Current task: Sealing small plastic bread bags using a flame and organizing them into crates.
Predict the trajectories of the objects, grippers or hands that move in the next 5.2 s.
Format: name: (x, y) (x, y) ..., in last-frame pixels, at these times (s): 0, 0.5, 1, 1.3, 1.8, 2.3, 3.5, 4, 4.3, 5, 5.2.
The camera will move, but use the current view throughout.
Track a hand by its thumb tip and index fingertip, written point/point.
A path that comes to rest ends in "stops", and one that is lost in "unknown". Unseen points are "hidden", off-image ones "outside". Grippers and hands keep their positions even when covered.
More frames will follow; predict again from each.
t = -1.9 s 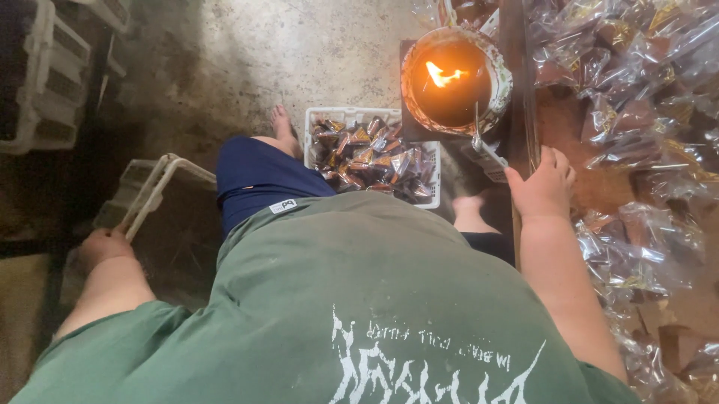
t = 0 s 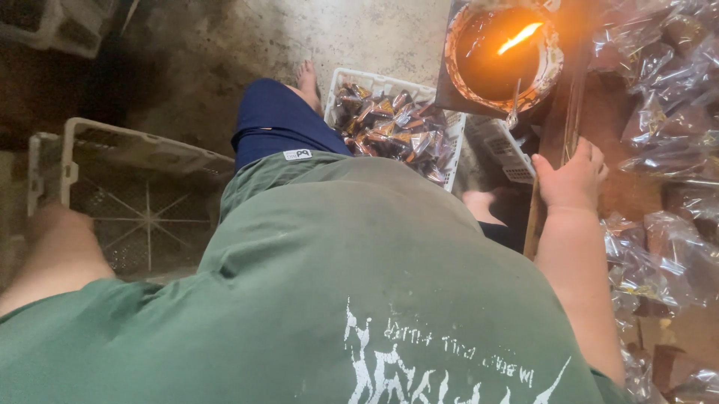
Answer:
white perforated plastic crate: (148, 208) (137, 181) (144, 24) outside (370, 73) (404, 124) (410, 123) stops
heap of clear bread bags: (663, 135) (663, 135) (663, 135) (663, 135) (663, 135) (663, 135) (663, 135) (663, 135) (663, 135) outside outside
left hand: (44, 217)/(34, 217) (56, 154)/(67, 143) outside outside (332, 126)/(342, 123) (348, 154)/(348, 154) (398, 115)/(409, 111) (347, 73)/(352, 57) (319, 93)/(300, 61) (322, 80)/(304, 55) (331, 78)/(312, 54)
right hand: (538, 156)/(583, 140) (540, 155)/(585, 141) (533, 163)/(580, 146) (533, 164)/(581, 152) (541, 168)/(579, 154) (540, 167)/(581, 153) (545, 158)/(570, 146) (544, 161)/(578, 148) (701, 56)/outside (702, 4)/outside (696, 24)/outside

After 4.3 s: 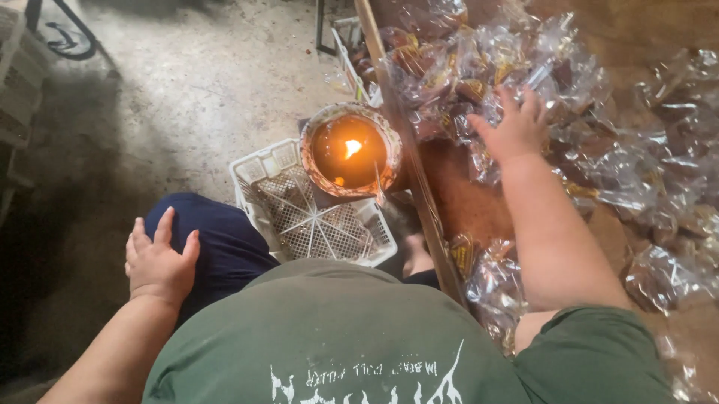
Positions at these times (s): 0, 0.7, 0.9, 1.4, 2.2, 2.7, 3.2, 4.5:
heap of clear bread bags: (539, 118) (501, 76) (508, 80) (597, 202) (593, 242) (567, 243) (517, 196) (517, 196)
left hand: (195, 234)/(170, 212) (197, 219)/(174, 202) (204, 216)/(181, 199) (226, 220)/(201, 196) (292, 242)/(273, 221) (325, 227)/(321, 223) (341, 235)/(337, 231) (331, 227)/(341, 222)
right hand: (470, 114)/(499, 87) (469, 64)/(494, 57) (472, 79)/(494, 75) (479, 177)/(493, 156) (600, 281)/(607, 268) (589, 293)/(607, 277) (475, 266)/(487, 244) (367, 237)/(362, 233)

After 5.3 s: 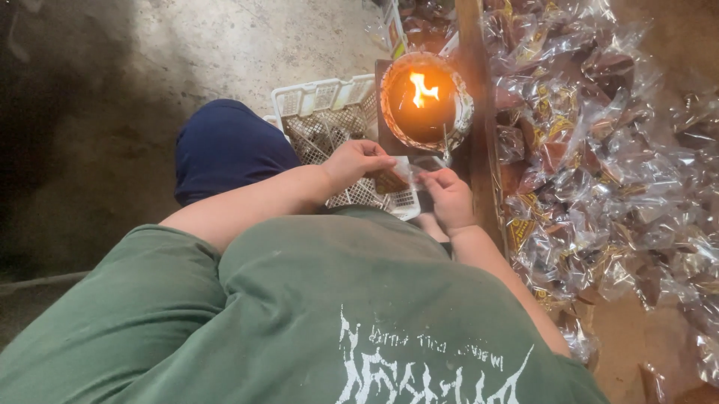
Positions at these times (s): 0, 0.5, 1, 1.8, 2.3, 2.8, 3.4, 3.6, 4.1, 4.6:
small clear bread bag: (395, 178) (391, 164) (403, 145) (376, 148) (359, 149) stops
small clear bread bag: hidden hidden hidden (517, 195) (398, 184) (387, 180) (397, 165) (412, 150) (395, 166) hidden
left hand: (398, 162)/(391, 164) (398, 181)/(397, 180) (391, 166)/(393, 164) (376, 174)/(366, 154) (397, 162)/(399, 180) (390, 165)/(387, 167) (400, 183)/(406, 176) (397, 167)/(405, 166) (389, 163)/(393, 147) (381, 177)/(377, 164)
right hand: (421, 175)/(421, 175) (397, 169)/(403, 145) (416, 121)/(412, 132) (505, 207)/(514, 192) (440, 197)/(428, 185) (402, 183)/(405, 182) (401, 157)/(398, 158) (413, 123)/(413, 126) (400, 161)/(403, 178) (512, 179)/(534, 172)

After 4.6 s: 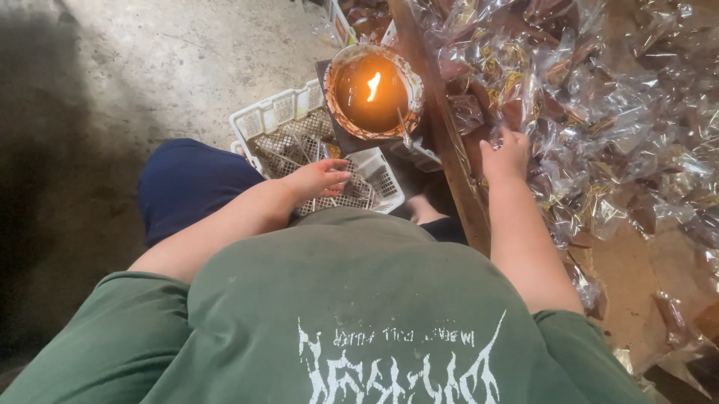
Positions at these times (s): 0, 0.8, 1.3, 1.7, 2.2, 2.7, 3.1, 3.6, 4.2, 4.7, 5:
small clear bread bag: (501, 135) (383, 159) (362, 163) (362, 175) (364, 173) (369, 150) (369, 144) (357, 182) hidden hidden hidden
small clear bread bag: hidden hidden hidden hidden hidden hidden hidden hidden (484, 113) (361, 169) (365, 178)
left hand: (351, 174)/(345, 162) (356, 158)/(370, 172) (357, 167)/(354, 136) (366, 170)/(359, 167) (356, 177)/(365, 155) (370, 172)/(374, 174) (363, 175)/(364, 182) (353, 164)/(358, 168) (360, 169)/(360, 163) (364, 170)/(359, 156) (362, 175)/(357, 164)
right hand: (480, 144)/(500, 132) (395, 161)/(408, 151) (402, 151)/(394, 156) (377, 170)/(394, 136) (376, 163)/(379, 174) (364, 131)/(363, 145) (374, 109)/(373, 130) (408, 129)/(410, 137) (486, 113)/(487, 119) (390, 155)/(388, 142) (398, 150)/(392, 137)

